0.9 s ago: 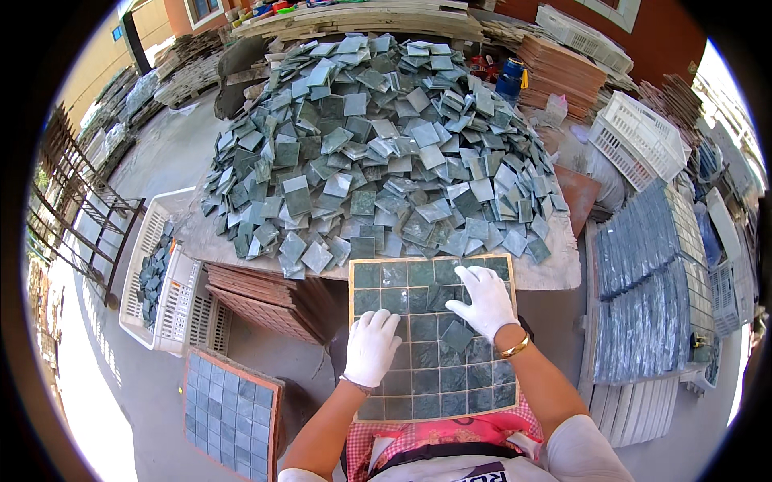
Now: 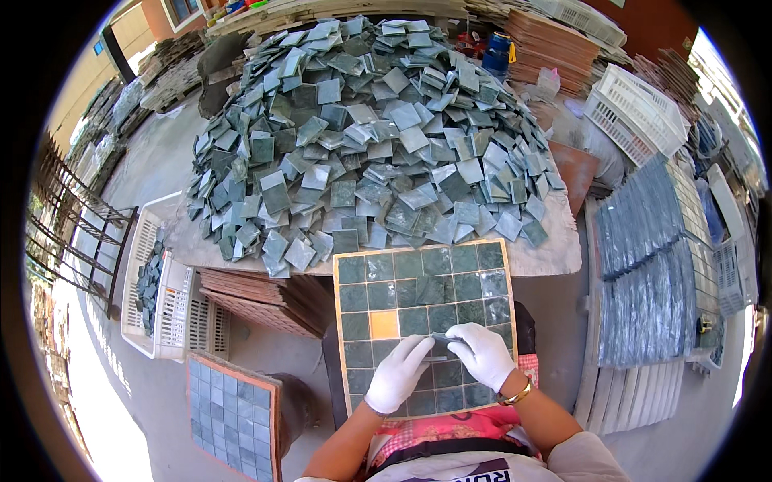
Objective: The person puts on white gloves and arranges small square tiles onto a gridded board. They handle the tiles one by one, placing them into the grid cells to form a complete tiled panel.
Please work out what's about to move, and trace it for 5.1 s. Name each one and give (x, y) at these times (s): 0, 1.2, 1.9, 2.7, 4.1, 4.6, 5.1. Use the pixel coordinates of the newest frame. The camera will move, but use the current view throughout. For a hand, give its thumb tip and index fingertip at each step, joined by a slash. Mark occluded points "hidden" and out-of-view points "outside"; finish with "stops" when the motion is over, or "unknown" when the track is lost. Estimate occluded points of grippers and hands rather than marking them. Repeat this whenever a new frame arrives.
gray-green square tile: (442, 339) (435, 380) (434, 382) (369, 357) hidden hidden hidden
dark green square tile: (431, 290) (407, 310) (385, 333) stops
left hand: (426, 363)/(430, 343) (426, 385)/(425, 374) (426, 385)/(425, 375) (354, 360)/(362, 355) (368, 345)/(345, 313) (370, 373)/(338, 336) (402, 311)/(373, 277)
right hand: (450, 345)/(450, 333) (415, 324)/(412, 292) (401, 302)/(401, 293) (485, 337)/(479, 334) (496, 304)/(516, 270) (494, 354)/(506, 319) (487, 299)/(495, 283)

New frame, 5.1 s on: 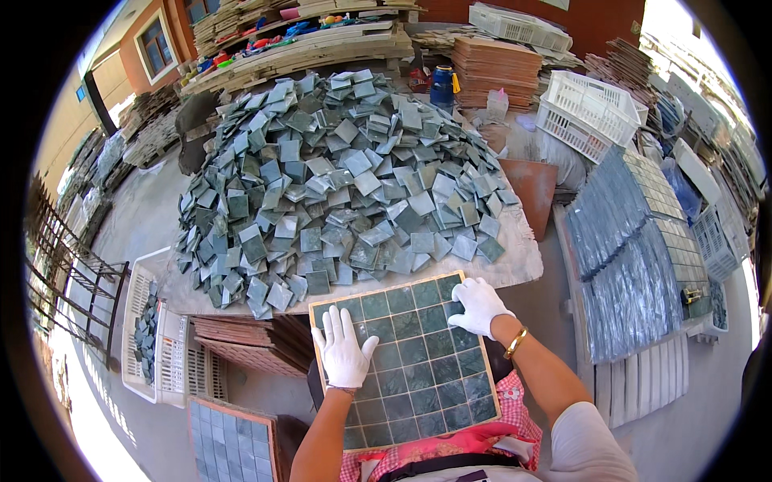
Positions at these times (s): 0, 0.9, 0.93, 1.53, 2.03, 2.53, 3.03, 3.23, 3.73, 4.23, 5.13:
mottled green square tile: (456, 310) (257, 364) (221, 357) hidden hidden hidden hidden hidden hidden hidden hidden
green square stone tile: (490, 249) (512, 261) (510, 264) (465, 311) (457, 312) stops
left hand: (377, 341)/(346, 313) (244, 359)/(253, 351) (208, 354)/(219, 347) (317, 365)/(322, 352) (449, 355)/(441, 320) (440, 356)/(426, 318) (345, 378)/(324, 352) (336, 388)/(311, 363) (430, 323)/(419, 290) (359, 401)/(329, 373) (363, 423)/(326, 396)
right hand: (454, 319)/(459, 303) (510, 273)/(518, 259) (508, 275)/(515, 259) (470, 325)/(466, 299) (468, 306)/(467, 286) (445, 339)/(458, 295) (376, 398)/(363, 363) (403, 330)/(403, 291) (462, 323)/(468, 291) (420, 420)/(409, 384) (524, 379)/(532, 357)

